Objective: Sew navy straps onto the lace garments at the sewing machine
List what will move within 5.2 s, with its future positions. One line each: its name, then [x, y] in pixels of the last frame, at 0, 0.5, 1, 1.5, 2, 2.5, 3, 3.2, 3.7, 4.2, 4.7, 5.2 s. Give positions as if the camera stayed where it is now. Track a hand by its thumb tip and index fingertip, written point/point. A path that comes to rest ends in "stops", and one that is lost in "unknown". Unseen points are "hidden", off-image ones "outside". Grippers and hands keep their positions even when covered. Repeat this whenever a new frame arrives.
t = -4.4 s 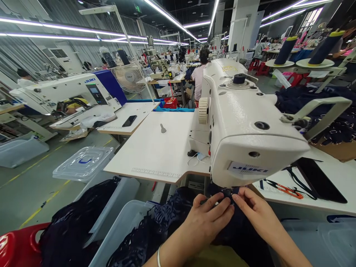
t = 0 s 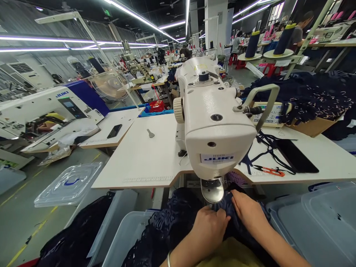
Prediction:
navy lace garment: [227, 215] [227, 216] [213, 216] [224, 211] [225, 211] [226, 209] [227, 210] [227, 208] [225, 208] [229, 208] [225, 208] [225, 206]
left hand: [226, 219]/[223, 221] [231, 229]/[222, 210] [208, 196]/[209, 193] [214, 202]/[220, 191] [210, 196]/[214, 186] [212, 198]/[215, 185] [210, 198]/[214, 184] [211, 197]/[214, 184] [210, 196]/[211, 184] [222, 201]/[215, 185] [215, 205]/[217, 189] [214, 200]/[216, 185]
right hand: [233, 197]/[231, 201] [229, 201]/[225, 200] [220, 191]/[216, 189] [220, 175]/[219, 176] [220, 172]/[218, 176] [221, 173]/[220, 179] [221, 173]/[218, 179] [221, 173]/[217, 177] [220, 174]/[219, 177] [220, 173]/[222, 178] [221, 178]/[221, 178] [221, 175]/[222, 175]

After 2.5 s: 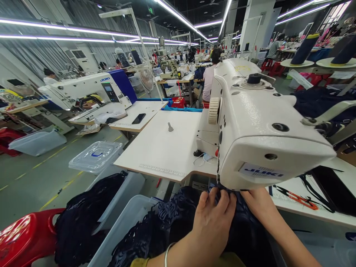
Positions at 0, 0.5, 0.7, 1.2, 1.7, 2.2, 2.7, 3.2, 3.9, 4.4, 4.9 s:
navy lace garment: [240, 224] [242, 225] [242, 223] [240, 223] [245, 224] [240, 222] [240, 220] [242, 220] [239, 207] [246, 213] [253, 240]
left hand: [227, 207]/[233, 195] [225, 206]/[232, 194] [226, 206]/[232, 194] [225, 204]/[229, 192] [240, 215]/[234, 195] [231, 215]/[235, 200] [229, 210]/[234, 195] [229, 210]/[233, 195] [227, 205]/[229, 193] [233, 214]/[233, 195] unknown
right hand: [240, 183]/[236, 189] [240, 183]/[235, 189] [240, 184]/[234, 187] [238, 184]/[235, 187] [239, 183]/[239, 189] [239, 189]/[238, 189] [240, 186]/[240, 187] [239, 185]/[238, 189] [241, 180]/[234, 183] [250, 197]/[247, 205] [267, 217]/[256, 221]

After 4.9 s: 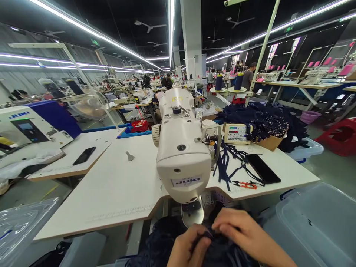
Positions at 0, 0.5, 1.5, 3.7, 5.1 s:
navy lace garment: [214, 246] [198, 240] [194, 246] [206, 241] [210, 238]
right hand: [219, 217]/[215, 225] [225, 173]/[231, 178] [200, 201]/[200, 200] [192, 191]/[193, 190] [196, 191]/[193, 193]

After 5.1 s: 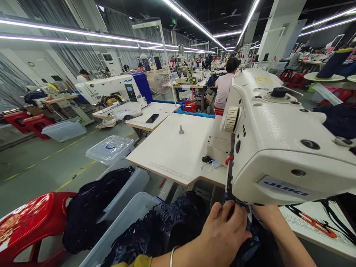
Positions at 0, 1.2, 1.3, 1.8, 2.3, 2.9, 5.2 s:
navy lace garment: [250, 245] [253, 239] [248, 232] [252, 235] [251, 253] [242, 246] [260, 234]
left hand: [251, 233]/[245, 210] [252, 229]/[244, 207] [249, 224]/[243, 207] [247, 225]/[251, 212] outside/[254, 260] [238, 230]/[248, 221] outside/[251, 213]
right hand: [242, 190]/[237, 189] [240, 188]/[235, 186] [248, 190]/[244, 200] [253, 228]/[247, 233] [266, 254]/[257, 247] [251, 221]/[241, 209] [307, 246]/[311, 240]

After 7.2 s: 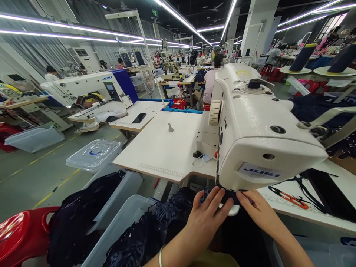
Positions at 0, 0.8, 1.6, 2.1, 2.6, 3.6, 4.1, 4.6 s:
navy lace garment: [225, 204] [225, 203] [226, 203] [224, 201] [222, 196] [200, 226] [209, 233] [223, 245]
left hand: [222, 210]/[232, 202] [222, 209]/[230, 201] [221, 210]/[230, 201] [219, 209]/[228, 199] [205, 195]/[212, 183] [176, 215]/[169, 223] [139, 183]/[139, 187] [224, 209]/[219, 214]
right hand: [238, 193]/[232, 197] [238, 193]/[235, 202] [238, 194]/[234, 201] [237, 193]/[234, 201] [239, 189]/[233, 184] unknown

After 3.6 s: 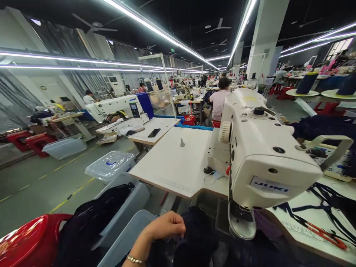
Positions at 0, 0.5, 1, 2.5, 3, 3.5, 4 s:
navy lace garment: [214, 248] [224, 256] outside outside outside outside outside
left hand: [188, 231]/[181, 241] [156, 192]/[155, 198] [240, 226]/[235, 232] [246, 244]/[247, 242] [254, 251]/[253, 246] [251, 256]/[250, 256] [257, 264]/[251, 256]

